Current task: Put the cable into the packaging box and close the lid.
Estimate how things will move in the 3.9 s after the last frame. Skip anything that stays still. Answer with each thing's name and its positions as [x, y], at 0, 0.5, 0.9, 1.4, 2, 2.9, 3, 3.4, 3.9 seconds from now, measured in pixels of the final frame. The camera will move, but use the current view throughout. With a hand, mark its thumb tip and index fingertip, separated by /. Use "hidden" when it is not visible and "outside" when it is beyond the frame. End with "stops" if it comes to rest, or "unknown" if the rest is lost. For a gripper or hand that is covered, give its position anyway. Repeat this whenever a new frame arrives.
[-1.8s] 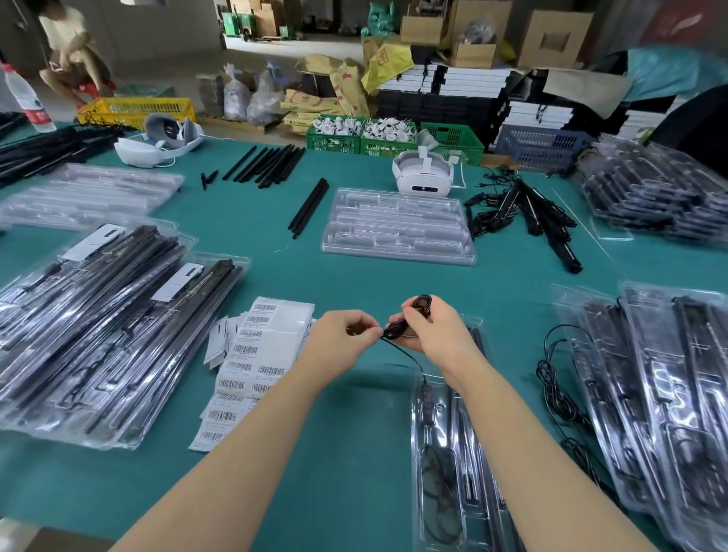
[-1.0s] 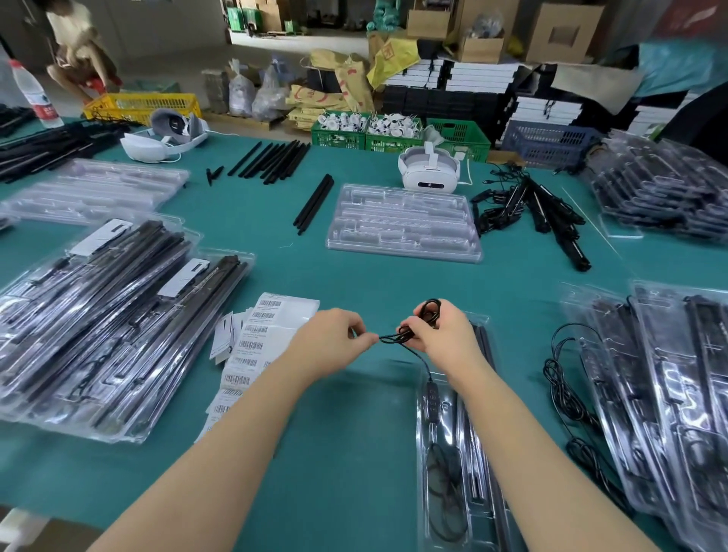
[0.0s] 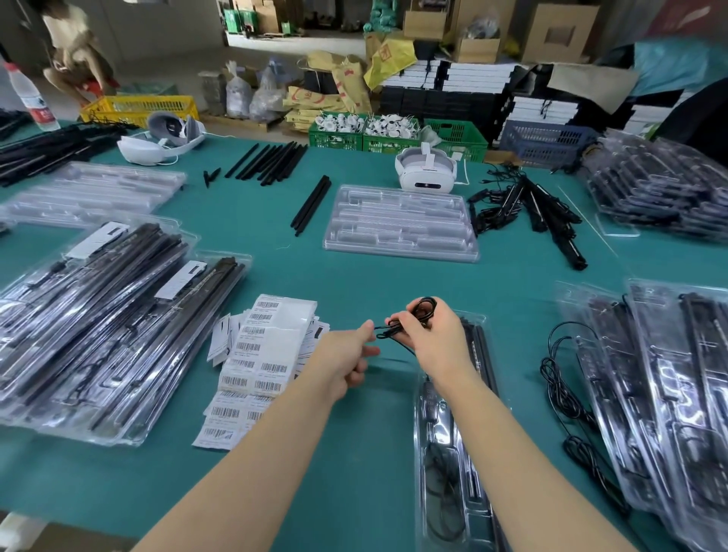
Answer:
black USB cable: [407, 319] [414, 320] [408, 319] [408, 323] [419, 312] [389, 316] [388, 318] [389, 329] [385, 328]
left hand: [369, 322]/[375, 340] [390, 325]/[386, 336] [382, 338]/[389, 338] [392, 328]/[396, 315] [378, 317]/[378, 314] [388, 319]/[400, 327] [386, 321]/[397, 327] [390, 326]/[394, 328] [383, 322]/[384, 334]
right hand: [401, 315]/[407, 313] [406, 322]/[407, 315] [398, 330]/[394, 317] [401, 327]/[392, 320] [417, 313]/[421, 303] [394, 320]/[394, 312] [393, 323]/[391, 314] [398, 329]/[391, 338] [404, 340]/[386, 332]

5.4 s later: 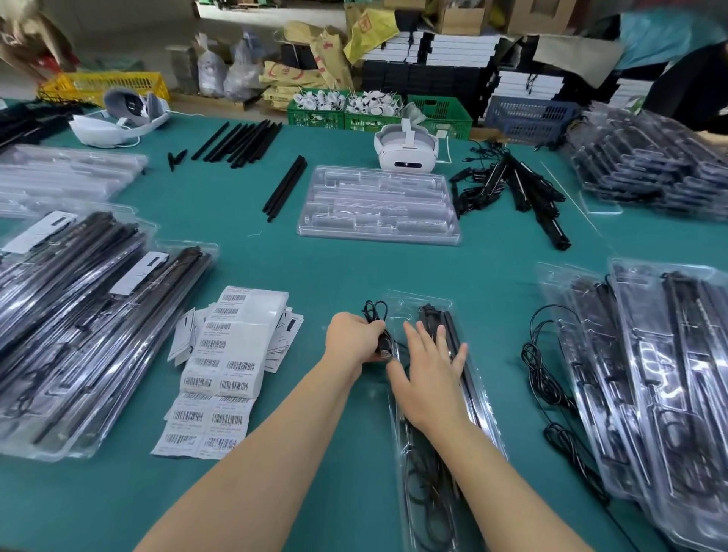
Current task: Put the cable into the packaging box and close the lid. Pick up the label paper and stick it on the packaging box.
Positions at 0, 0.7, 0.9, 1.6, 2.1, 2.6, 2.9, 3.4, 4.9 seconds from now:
black USB cable: [381, 330] [396, 340] [400, 339] [397, 343] [396, 341] [396, 329] stops
sheet of barcode stickers: [225, 359] [225, 359] [225, 359] [225, 359] [225, 359] [225, 359] [225, 359] [201, 359] [195, 364]
left hand: [379, 326]/[375, 335] [398, 332]/[384, 336] [396, 327]/[388, 337] [373, 335]/[381, 343] [387, 341]/[382, 346] [383, 334]/[373, 338] [309, 320]/[303, 321] [296, 338]/[282, 327] [298, 339]/[309, 343]
right hand: [394, 355]/[410, 318] [393, 354]/[409, 317] [391, 354]/[408, 316] [381, 361]/[403, 321] [375, 366]/[403, 324] [381, 360]/[403, 322] stops

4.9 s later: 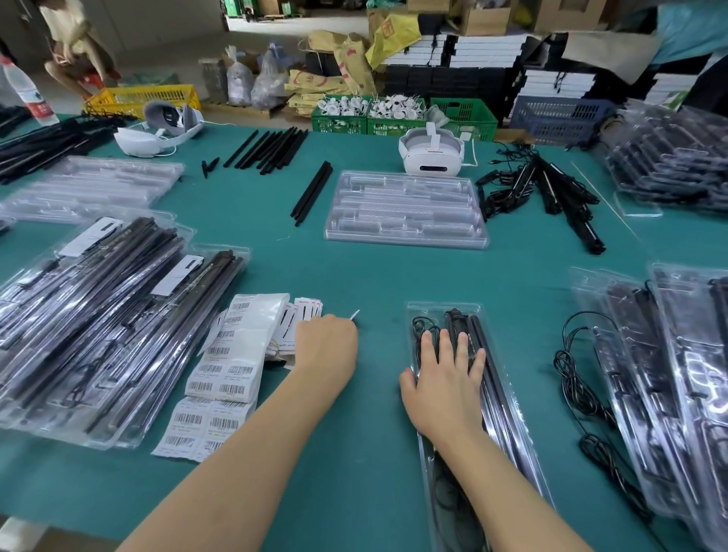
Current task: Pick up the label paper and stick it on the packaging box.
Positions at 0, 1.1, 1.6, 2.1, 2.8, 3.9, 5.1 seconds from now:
clear plastic package with black rods: [469, 417] [469, 417] [469, 417] [469, 417] [469, 417] [469, 417] [461, 401]
small white label card: [351, 318] [394, 343] [398, 341] [412, 334] [425, 332] [424, 334] [404, 324]
left hand: [326, 341]/[337, 345] [377, 347]/[384, 348] [386, 351]/[392, 343] [404, 342]/[405, 336] [411, 338]/[426, 333] [429, 310]/[412, 309] [405, 305]/[398, 308]
right hand: [410, 363]/[430, 327] [420, 356]/[433, 325] [421, 355]/[435, 323] [423, 354]/[435, 323] [423, 355]/[436, 323] [404, 364]/[430, 327] [397, 372]/[403, 316]

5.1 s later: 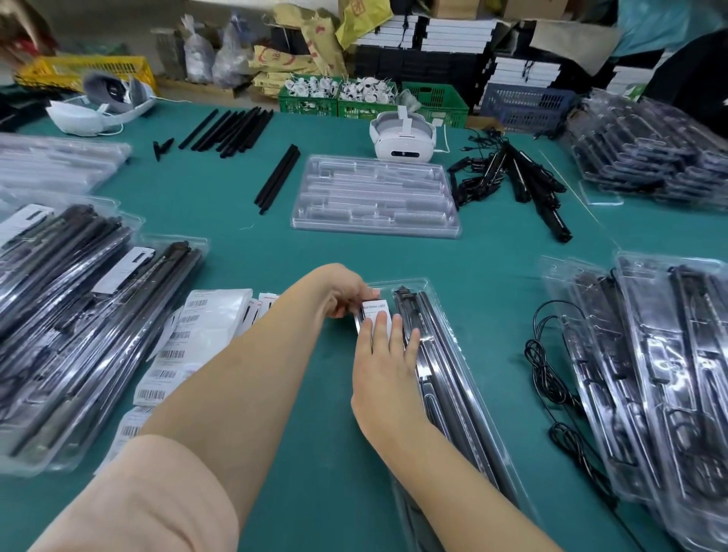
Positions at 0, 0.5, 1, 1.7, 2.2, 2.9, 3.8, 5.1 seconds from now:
clear plastic package with black rods: [435, 396] [434, 401] [434, 399] [433, 377] [427, 290] [407, 379] [401, 382] [401, 382]
small white label card: [377, 318] [370, 322] [365, 323] [357, 316] [379, 311] [410, 304] stops
sheet of barcode stickers: [184, 355] [184, 355] [184, 355] [184, 355] [184, 355] [184, 355] [172, 391] [333, 370]
left hand: [377, 298]/[369, 301] [368, 304]/[360, 305] [360, 303]/[355, 308] [336, 289]/[331, 289] [370, 239]/[363, 244] [340, 310]/[338, 301] [165, 347]/[157, 336] [221, 321]/[196, 305]
right hand: [369, 369]/[374, 311] [367, 377]/[369, 318] [362, 380]/[362, 321] [385, 392]/[382, 321] [410, 278]/[405, 253] [423, 328]/[442, 321] [192, 387]/[215, 366] [363, 345]/[354, 339]

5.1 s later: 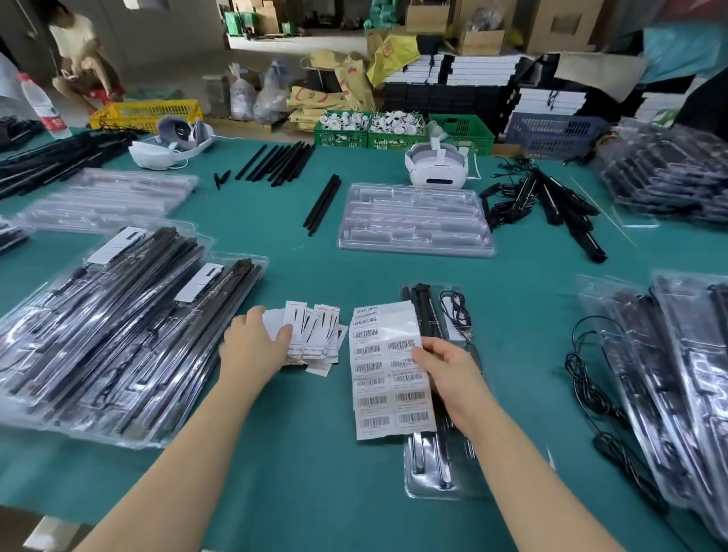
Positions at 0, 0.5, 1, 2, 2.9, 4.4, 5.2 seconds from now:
sheet of barcode stickers: [389, 370] [387, 372] [381, 376] [378, 376] [357, 365] [349, 363] [349, 363]
single barcode sticker: [400, 345] [397, 344] [394, 351] [392, 353] [439, 343] [494, 434] [490, 438]
left hand: [284, 327]/[261, 313] [382, 351]/[365, 329] [376, 359]/[369, 336] [377, 357]/[372, 335] [376, 334]/[369, 318] [489, 426]/[483, 425] [490, 432]/[478, 400]
right hand: [412, 351]/[403, 346] [407, 355]/[419, 322] [397, 357]/[401, 338] [398, 355]/[404, 347] [450, 359]/[452, 355] [496, 381]/[492, 376] [497, 382]/[492, 377]

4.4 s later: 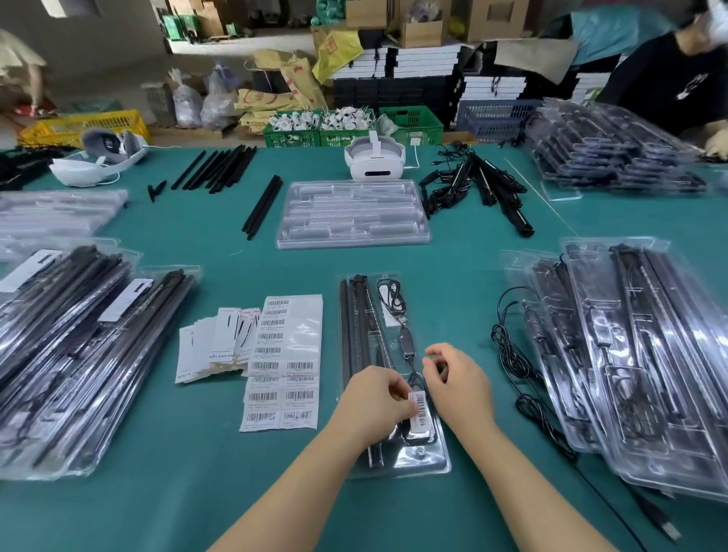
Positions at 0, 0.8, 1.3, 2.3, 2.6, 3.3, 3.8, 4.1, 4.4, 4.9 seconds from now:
black USB cable: [394, 300] [394, 300] [394, 300] [394, 300] [394, 300] [397, 285] hidden hidden hidden hidden
clear plastic package with black rods: [384, 369] [384, 369] [384, 369] [384, 369] [388, 368] [388, 349] [390, 338] [391, 352] stops
small white label card: [389, 305] [389, 305] [389, 305] [389, 305] [389, 305] [393, 290] [394, 278] [394, 271] [385, 274] [387, 275]
single barcode sticker: [419, 411] [417, 415] [418, 416] [418, 416] [416, 411] [401, 395] hidden hidden hidden hidden
left hand: [417, 403]/[411, 404] [419, 409]/[408, 381] [439, 413]/[407, 366] [413, 389]/[411, 359] [401, 369]/[405, 357] [435, 420]/[414, 363] [370, 383]/[354, 417] [358, 417]/[372, 437] [355, 416]/[368, 437] [354, 413]/[363, 425]
right hand: [427, 360]/[424, 356] [428, 361]/[425, 357] [431, 360]/[425, 357] [438, 356]/[426, 358] [424, 346]/[424, 356] [406, 339]/[403, 332] [381, 291]/[391, 292] [365, 320]/[371, 309] [357, 304]/[370, 293] [416, 332]/[434, 316]

